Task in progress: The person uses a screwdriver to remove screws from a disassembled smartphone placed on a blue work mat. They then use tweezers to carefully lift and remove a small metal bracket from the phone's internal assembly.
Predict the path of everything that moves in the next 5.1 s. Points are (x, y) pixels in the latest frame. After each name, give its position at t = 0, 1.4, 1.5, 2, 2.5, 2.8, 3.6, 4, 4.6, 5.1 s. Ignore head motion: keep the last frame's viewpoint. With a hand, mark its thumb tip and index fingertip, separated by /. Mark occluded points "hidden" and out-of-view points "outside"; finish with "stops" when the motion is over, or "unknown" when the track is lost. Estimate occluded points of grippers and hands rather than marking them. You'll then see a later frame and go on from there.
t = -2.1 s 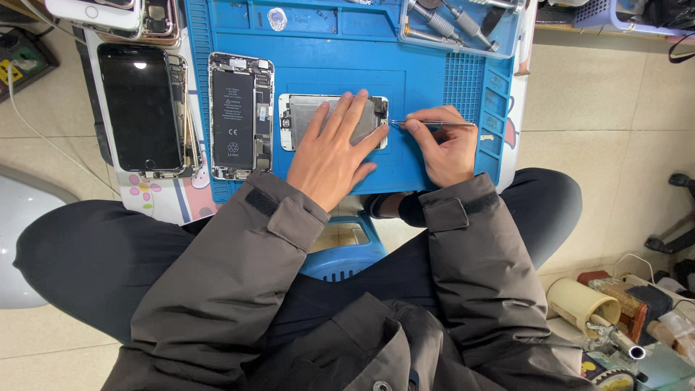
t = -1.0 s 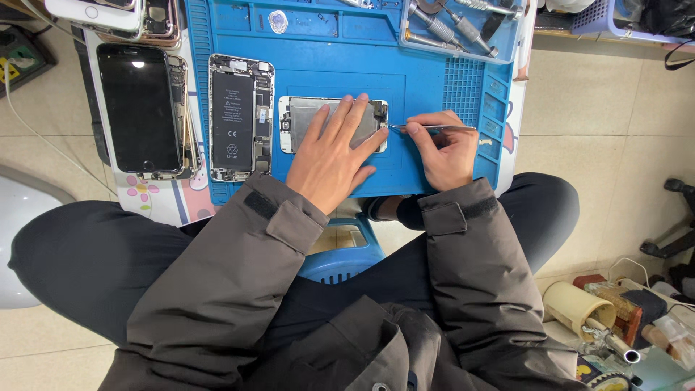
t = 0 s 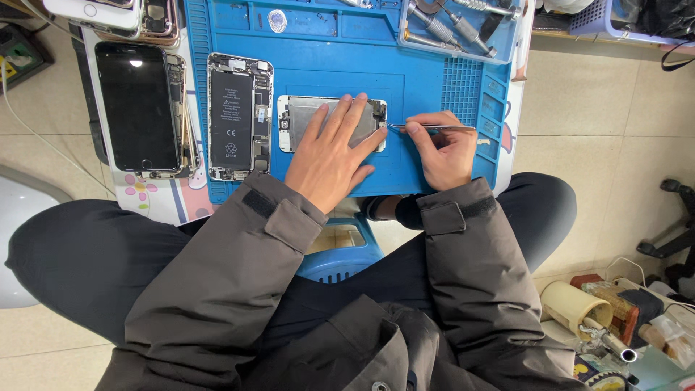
curved metal tweezers: (433, 128) (414, 122) stops
silver precision screwdriver: (468, 30) (468, 30) (468, 30) (487, 25) (484, 79) (480, 72) (499, 59) (447, 72) (439, 99) (415, 110)
right hand: (411, 120)/(408, 118) (459, 110)/(447, 96) (488, 69)/(481, 60) (505, 27)/(505, 31) (475, 70)/(477, 67) (463, 78)/(467, 68) (495, 56)/(477, 58) (438, 75)/(436, 53) (423, 105)/(470, 64) (407, 116)/(430, 90)

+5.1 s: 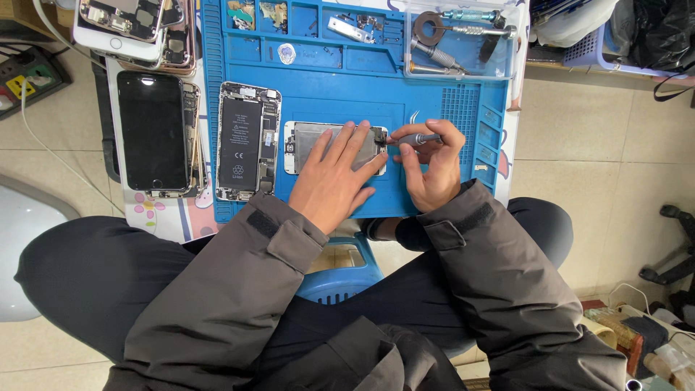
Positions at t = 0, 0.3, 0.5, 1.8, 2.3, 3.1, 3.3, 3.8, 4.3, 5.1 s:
right hand: (407, 144)/(429, 120) (407, 144)/(428, 121) (407, 145)/(428, 123) (405, 145)/(425, 125) (406, 145)/(425, 124) (406, 144)/(424, 125) (407, 146)/(425, 128) (404, 147)/(421, 130) (404, 147)/(419, 128) (394, 146)/(410, 129)

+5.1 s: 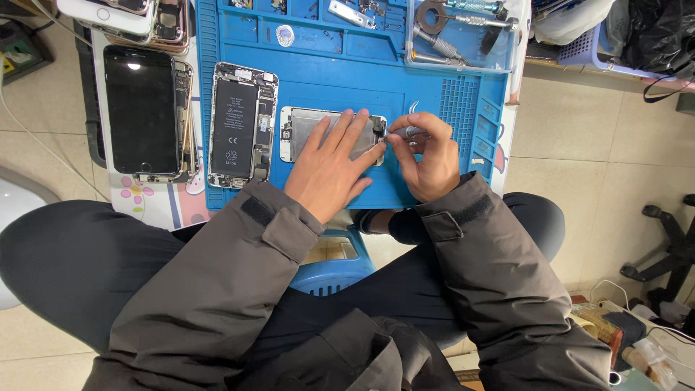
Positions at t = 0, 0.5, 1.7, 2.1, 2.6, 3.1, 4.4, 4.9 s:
right hand: (393, 134)/(410, 117) (396, 132)/(413, 115) (409, 125)/(414, 104) (403, 129)/(407, 109) (408, 128)/(416, 109) (407, 126)/(418, 104) (402, 128)/(404, 108) (404, 129)/(406, 111)

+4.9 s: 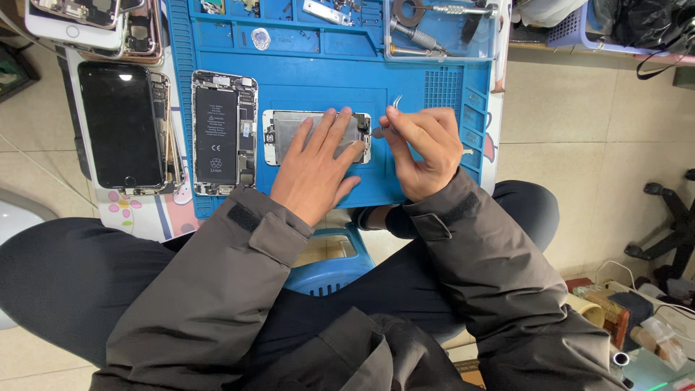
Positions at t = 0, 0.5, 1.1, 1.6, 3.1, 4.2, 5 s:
silver precision screwdriver: (384, 130) (389, 126) (408, 124) (412, 136) (506, 174) (488, 189) (473, 174)
right hand: (386, 126)/(385, 108) (383, 125)/(387, 105) (402, 129)/(428, 100) (392, 135)/(404, 111) (504, 169)/(501, 168) (483, 176)/(478, 172) (467, 176)/(469, 164)

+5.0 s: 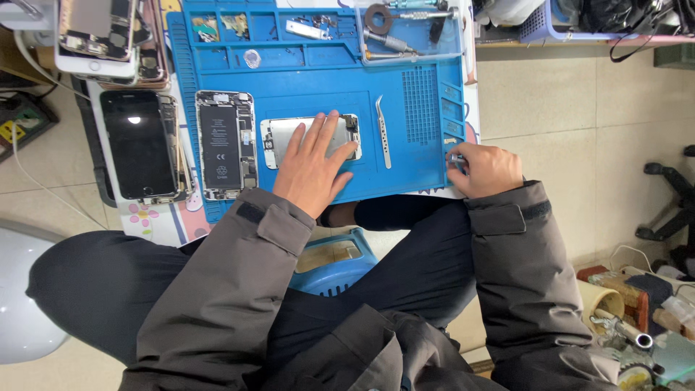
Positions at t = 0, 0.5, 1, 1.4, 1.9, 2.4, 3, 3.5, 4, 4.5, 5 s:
silver precision screwdriver: (458, 162) (451, 164) (355, 154) (358, 148) (390, 135) (436, 166) (435, 139) (418, 145) (413, 145) stops
left hand: (352, 172)/(352, 147) (351, 174)/(351, 147) (344, 134)/(354, 130) (346, 137)/(350, 130) (353, 141)/(353, 133) (368, 164)/(362, 157) (367, 159)/(362, 155) stops
right hand: (453, 164)/(453, 153) (452, 170)/(459, 161) (344, 150)/(352, 145) (345, 141)/(348, 136) (357, 135)/(374, 126) (457, 148)/(414, 138) (415, 137)/(410, 136) (390, 144)/(393, 143) stops

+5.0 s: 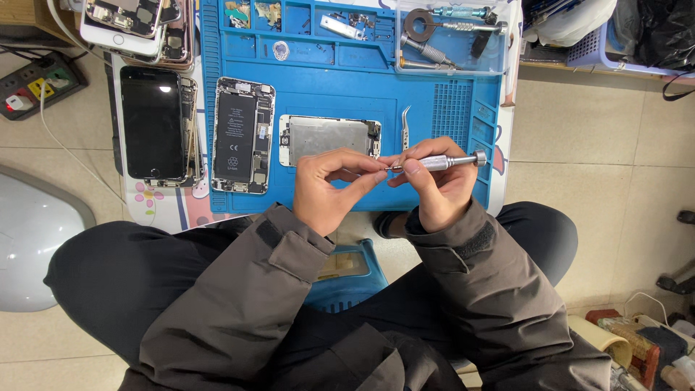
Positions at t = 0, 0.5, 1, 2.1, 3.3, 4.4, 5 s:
silver precision screwdriver: (435, 163) (436, 163) (434, 162) (434, 163) (423, 154) (411, 148) (405, 151)
left hand: (386, 172)/(384, 166) (384, 171)/(385, 164) (383, 169)/(382, 163) (384, 169)/(384, 163) (378, 164)/(381, 157) (358, 173)/(368, 154) (356, 171)/(366, 161)
right hand: (408, 162)/(410, 159) (408, 162)/(410, 159) (405, 160)/(408, 159) (405, 161)/(407, 159) (402, 149)/(400, 153) (394, 141)/(397, 147) (390, 143)/(391, 149)

